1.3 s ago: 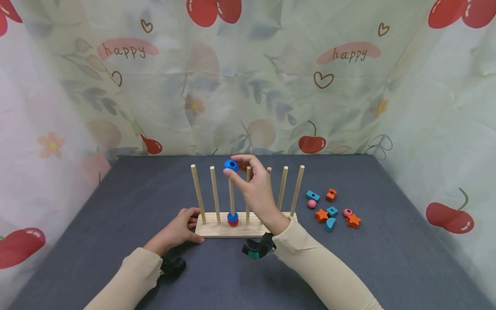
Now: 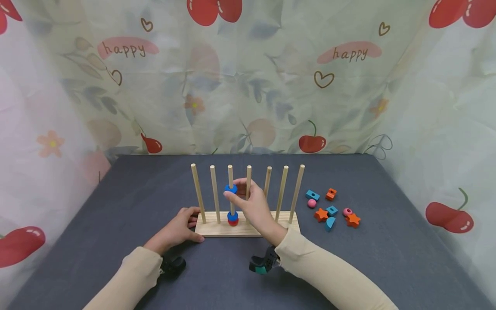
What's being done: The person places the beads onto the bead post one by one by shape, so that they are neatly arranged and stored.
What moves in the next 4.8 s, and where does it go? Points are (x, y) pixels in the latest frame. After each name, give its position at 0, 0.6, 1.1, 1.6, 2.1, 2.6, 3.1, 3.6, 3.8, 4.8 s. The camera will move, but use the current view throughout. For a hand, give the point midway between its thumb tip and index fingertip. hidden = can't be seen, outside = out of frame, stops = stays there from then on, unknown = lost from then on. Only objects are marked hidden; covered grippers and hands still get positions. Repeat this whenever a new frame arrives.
dark blue bead: (231, 189) (232, 208) stops
right hand: (229, 187) (230, 204) (231, 209) (231, 209) (231, 209) (235, 207) (247, 217) (282, 219) (299, 215) (342, 204)

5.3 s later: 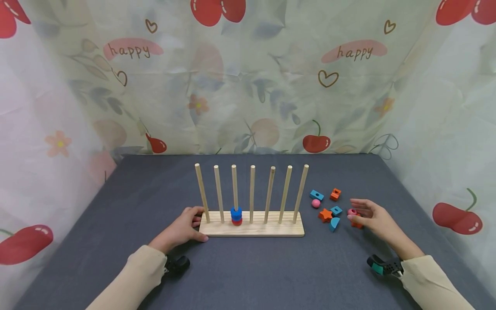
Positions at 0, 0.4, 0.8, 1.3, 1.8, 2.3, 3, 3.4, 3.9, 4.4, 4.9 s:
pink round bead: (352, 212) (352, 212) (352, 212) (352, 211) (354, 203) (346, 178) (321, 157) (301, 152) (277, 154) (260, 159) (254, 162)
right hand: (345, 205) (344, 206) (344, 208) (345, 208) (345, 198) (337, 173) (317, 155) (296, 151) (276, 156) (261, 158) (254, 162)

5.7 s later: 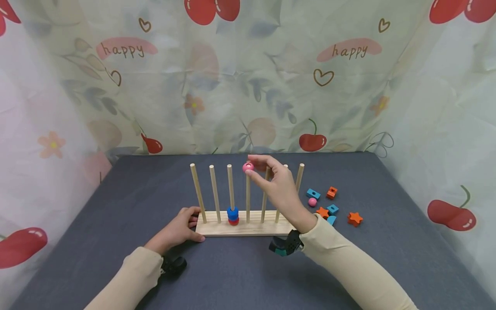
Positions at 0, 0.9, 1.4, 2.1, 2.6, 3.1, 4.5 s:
pink round bead: (248, 167) (248, 184) (248, 204) (248, 215) (248, 217) stops
right hand: (247, 165) (248, 182) (247, 201) (248, 211) (248, 212) (249, 213) (257, 188)

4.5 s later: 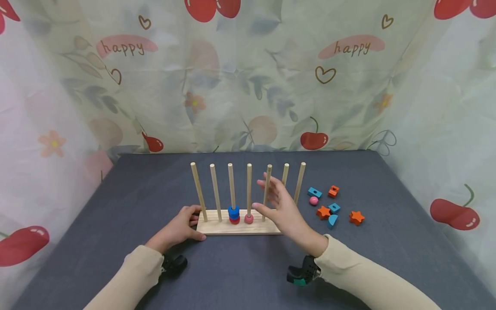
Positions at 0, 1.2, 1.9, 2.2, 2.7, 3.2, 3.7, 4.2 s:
pink round bead: (313, 201) (313, 201) (313, 201) (313, 201) (313, 202) (312, 196) (315, 170) (320, 157)
right hand: (258, 187) (314, 163) (308, 186) (308, 193) (307, 198) (307, 192) (310, 167) (316, 155)

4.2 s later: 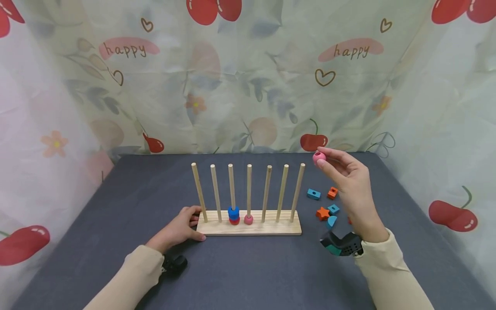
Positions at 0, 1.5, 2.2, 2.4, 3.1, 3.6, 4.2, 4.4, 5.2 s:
pink round bead: (319, 158) (256, 160) (249, 165) (249, 168) (248, 180) (248, 202) (248, 214) stops
right hand: (316, 156) (254, 160) (248, 165) (248, 167) (249, 180) (249, 199) (249, 211) (250, 211) (252, 208)

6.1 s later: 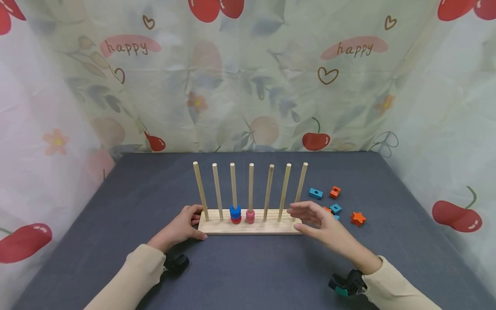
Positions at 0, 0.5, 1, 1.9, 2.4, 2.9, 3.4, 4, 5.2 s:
light blue semicircle bead: (336, 217) (336, 217) (336, 217) (334, 222) (334, 223) (332, 221) (323, 207) (316, 193) (279, 155)
right hand: (290, 213) (321, 202) (329, 205) (325, 220) (326, 221) (323, 217) (316, 204) (307, 192) (275, 156)

